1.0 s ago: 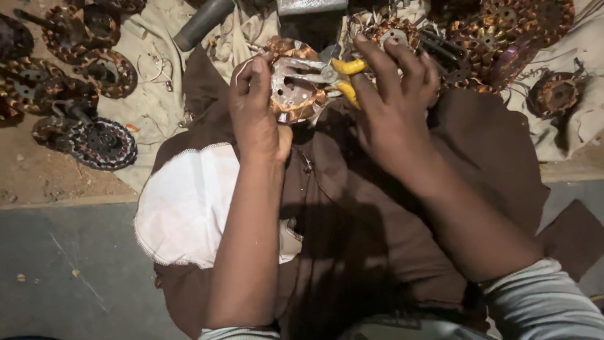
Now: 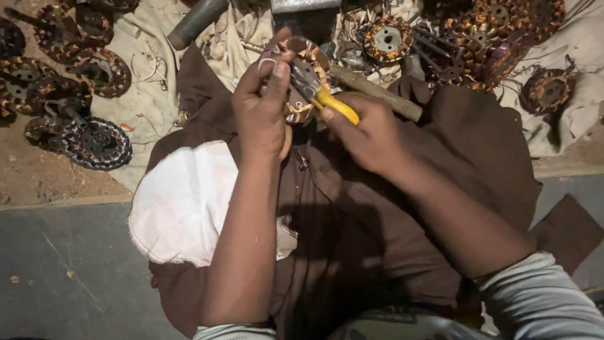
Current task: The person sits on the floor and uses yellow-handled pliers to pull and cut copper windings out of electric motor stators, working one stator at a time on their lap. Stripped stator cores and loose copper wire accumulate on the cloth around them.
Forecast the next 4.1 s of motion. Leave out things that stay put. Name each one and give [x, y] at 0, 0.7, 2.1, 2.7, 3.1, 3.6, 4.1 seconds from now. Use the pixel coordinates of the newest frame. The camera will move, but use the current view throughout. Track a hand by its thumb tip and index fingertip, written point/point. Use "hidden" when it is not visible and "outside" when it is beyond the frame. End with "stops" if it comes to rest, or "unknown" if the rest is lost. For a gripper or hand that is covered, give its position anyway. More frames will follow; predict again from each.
round motor stator with cut copper windings: [300, 80] [326, 96] [297, 62] [280, 65] [309, 80] [281, 75] [280, 77]
yellow-handled pliers: [321, 95] [466, 49] [370, 121] [345, 34] [384, 46] [339, 62] [331, 78]
left hand: [284, 67]/[289, 59] [312, 78]/[305, 42] [255, 51]/[267, 24] [211, 73]/[225, 21] [271, 69]/[280, 29] [254, 79]/[249, 34] [250, 77]/[251, 32]
right hand: [325, 114]/[324, 115] [480, 69]/[449, 82] [391, 133]/[361, 143] [310, 89]/[325, 69] [370, 69]/[370, 65] [351, 98]/[353, 66] [331, 98]/[341, 84]

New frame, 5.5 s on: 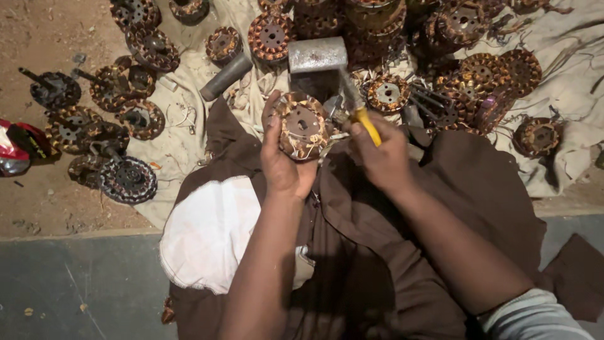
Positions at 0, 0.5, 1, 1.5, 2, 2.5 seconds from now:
round motor stator with cut copper windings: [300, 126] [305, 129] [296, 125] [289, 129] [276, 126] [286, 122]
yellow-handled pliers: [360, 112] [339, 113] [351, 114] [344, 137] [335, 140] [342, 128]
left hand: [275, 117]/[278, 91] [277, 117]/[282, 94] [274, 122]/[271, 93] [279, 126]/[259, 89] [249, 134]/[249, 89] [247, 121]/[253, 100]
right hand: [353, 128]/[347, 124] [350, 141]/[348, 116] [351, 137]/[353, 124] [354, 166]/[354, 142] [341, 145]/[331, 162] [346, 155]/[337, 147]

